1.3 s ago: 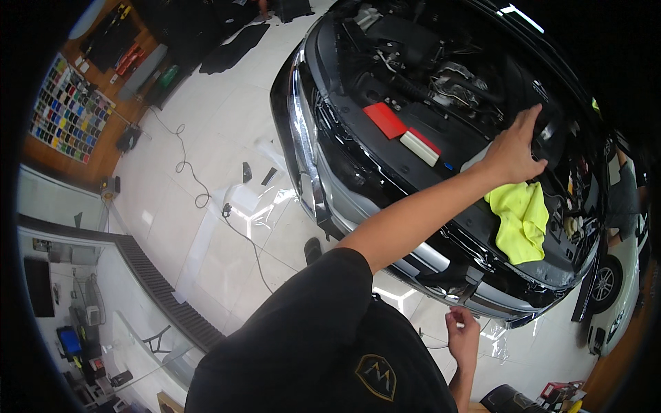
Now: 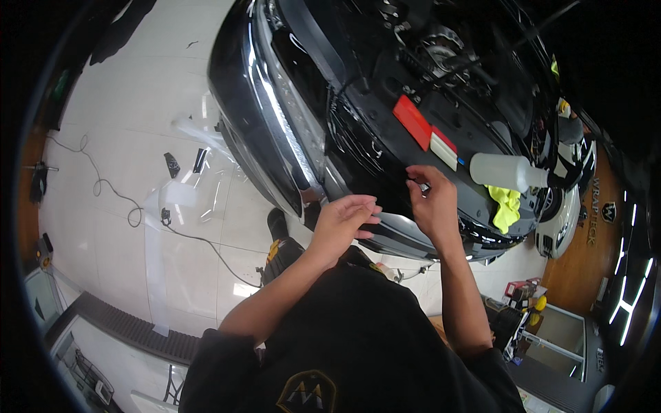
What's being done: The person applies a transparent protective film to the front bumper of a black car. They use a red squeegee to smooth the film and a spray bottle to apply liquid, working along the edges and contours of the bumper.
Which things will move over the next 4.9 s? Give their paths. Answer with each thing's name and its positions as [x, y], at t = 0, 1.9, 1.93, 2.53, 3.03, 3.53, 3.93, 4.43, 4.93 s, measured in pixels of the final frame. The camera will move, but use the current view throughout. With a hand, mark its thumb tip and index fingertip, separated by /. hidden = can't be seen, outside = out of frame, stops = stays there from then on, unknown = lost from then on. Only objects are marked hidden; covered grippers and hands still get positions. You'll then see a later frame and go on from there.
transparent protective film: [398, 188] [383, 182] [383, 182] [386, 180] [385, 179] [383, 181] [372, 176] [367, 172] [375, 174]
left hand: [368, 202]/[371, 198] [380, 215]/[373, 208] [381, 214]/[374, 206] [384, 183]/[380, 182] [382, 184]/[379, 182] [379, 184]/[372, 181] [377, 180]/[369, 183] [378, 177]/[370, 184] [381, 181]/[374, 190]
right hand: [411, 184]/[411, 170] [402, 182]/[405, 180] [402, 182]/[404, 180] [402, 180]/[404, 180] [403, 178]/[406, 179] [400, 180]/[404, 184] [398, 178]/[400, 181] [396, 177]/[402, 179] [400, 175]/[409, 179]

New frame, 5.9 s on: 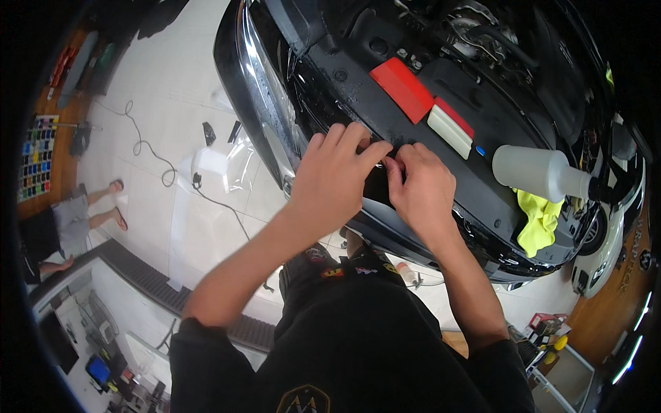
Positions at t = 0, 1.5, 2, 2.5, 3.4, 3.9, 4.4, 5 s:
transparent protective film: [380, 173] [398, 181] [401, 184] [401, 182] [410, 191] [412, 199] [407, 182] [403, 192]
left hand: [357, 167]/[384, 145] [397, 161]/[400, 156] [394, 166]/[396, 161] [383, 162]/[391, 154] [414, 176]/[415, 168] [413, 193]/[419, 183] [414, 187]/[419, 168] [411, 178]/[417, 174]
right hand: [389, 162]/[401, 164] [409, 188]/[419, 189] [408, 195]/[424, 194] [400, 218]/[402, 203] [386, 199]/[391, 188] [403, 206]/[418, 206] [402, 186]/[395, 194] [400, 199]/[397, 200]

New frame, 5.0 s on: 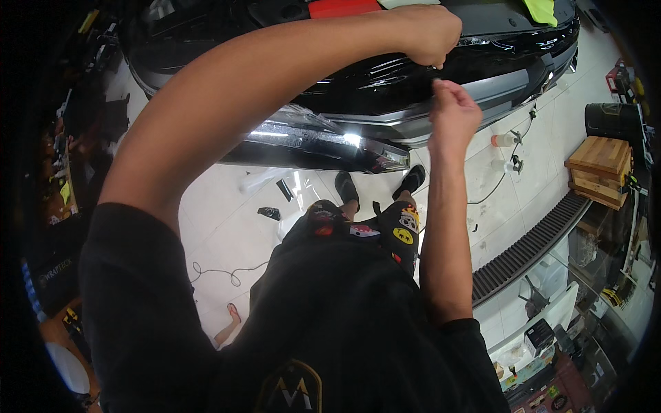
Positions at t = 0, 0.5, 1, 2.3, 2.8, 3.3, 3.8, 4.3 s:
red squeegee: [343, 7] [343, 7] [343, 7] [343, 7] [337, 10] [365, 130] [307, 105] [375, 95]
transparent protective film: [434, 72] [437, 70] [423, 71] [433, 79] [431, 86] [423, 79] [415, 81] [417, 75]
left hand: [425, 57]/[425, 51] [438, 67]/[430, 54] [435, 61]/[436, 52] [431, 66]/[434, 60] [445, 61]/[464, 56] [441, 67]/[437, 60] stops
right hand: [438, 79]/[437, 83] [445, 78]/[445, 75] [409, 73]/[410, 88] [434, 83]/[440, 102] [355, 27]/outside [385, 151]/[367, 116] [319, 131]/[307, 96] [397, 118]/[377, 89]

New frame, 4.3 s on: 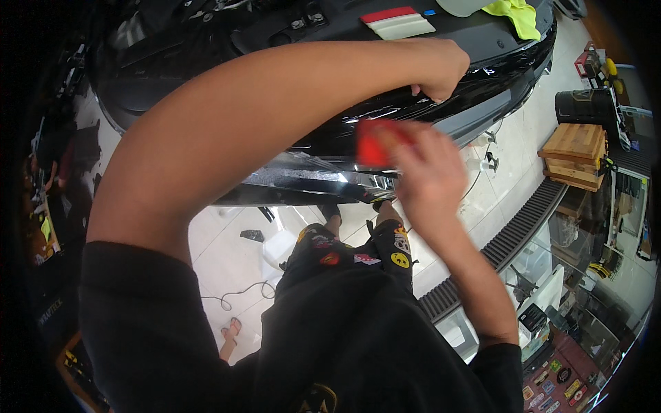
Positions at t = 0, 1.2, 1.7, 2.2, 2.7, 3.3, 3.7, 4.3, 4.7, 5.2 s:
red squeegee: [380, 142] [418, 121] [415, 120] [347, 151] [374, 129] [444, 109] [436, 110] [437, 283] [540, 294] [590, 176]
transparent protective film: [410, 106] [380, 114] [378, 118] [390, 107] [393, 100] [407, 110] [409, 109] [445, 97] [469, 86] [466, 85]
left hand: [435, 96]/[427, 89] [339, 111]/[328, 100] [326, 113]/[324, 106] [323, 104]/[323, 100] [326, 106]/[327, 101] [327, 106]/[328, 103] [326, 111]/[323, 107] [345, 117]/[334, 110] [381, 113]/[373, 104] [479, 144]/[467, 137]
right hand: [400, 162]/[381, 135] [436, 135]/[419, 109] [436, 135]/[416, 109] [371, 155]/[347, 135] [402, 139]/[385, 115] [446, 133]/[438, 109] [437, 126]/[433, 111] [478, 283]/[477, 263] [560, 223]/[566, 206] [500, 75]/[500, 65]

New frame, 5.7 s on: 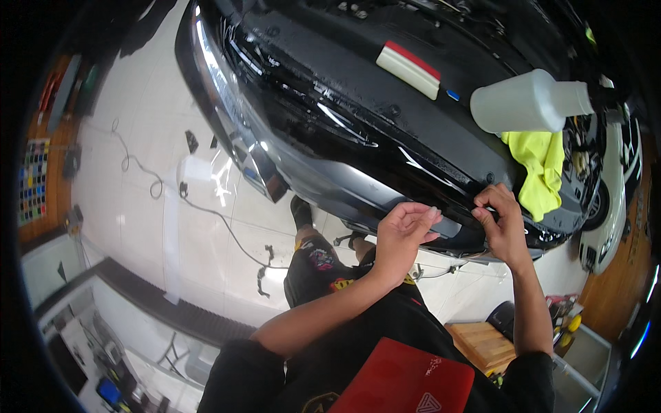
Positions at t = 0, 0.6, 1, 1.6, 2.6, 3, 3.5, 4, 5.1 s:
transparent protective film: [418, 173] [431, 185] [431, 179] [429, 175] [420, 165] [450, 205] [448, 199] [445, 193] [442, 197]
left hand: [430, 210]/[428, 208] [446, 223]/[442, 214] [436, 207]/[433, 199] [428, 187]/[424, 201] [457, 200]/[468, 193] [466, 207]/[467, 197] [467, 199]/[465, 189] [471, 203]/[466, 189] [477, 211]/[476, 196]
right hand: [475, 211]/[482, 207] [462, 204]/[466, 197] [462, 201]/[467, 199] [456, 189]/[465, 195] [480, 205]/[488, 204] [455, 227]/[450, 223] [455, 219]/[451, 214] [467, 217]/[459, 214] [462, 216]/[451, 221]

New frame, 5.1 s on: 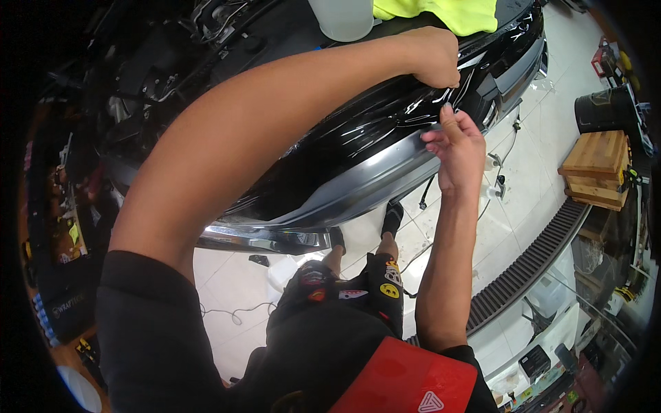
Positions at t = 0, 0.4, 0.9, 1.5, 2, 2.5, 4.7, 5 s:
red squeegee: [408, 380] [408, 380] [408, 380] [377, 376] [334, 178] [451, 137] [358, 162] [419, 130]
transparent protective film: [415, 112] [413, 111] [408, 115] [409, 108] [404, 114] [406, 112] [408, 108] [396, 106]
right hand: [445, 105]/[443, 118] [441, 103]/[438, 119] [436, 99]/[436, 119] [384, 376]/[381, 368] [313, 194]/[313, 187] [404, 153]/[405, 146] [364, 173]/[353, 145] [435, 129]/[414, 105]

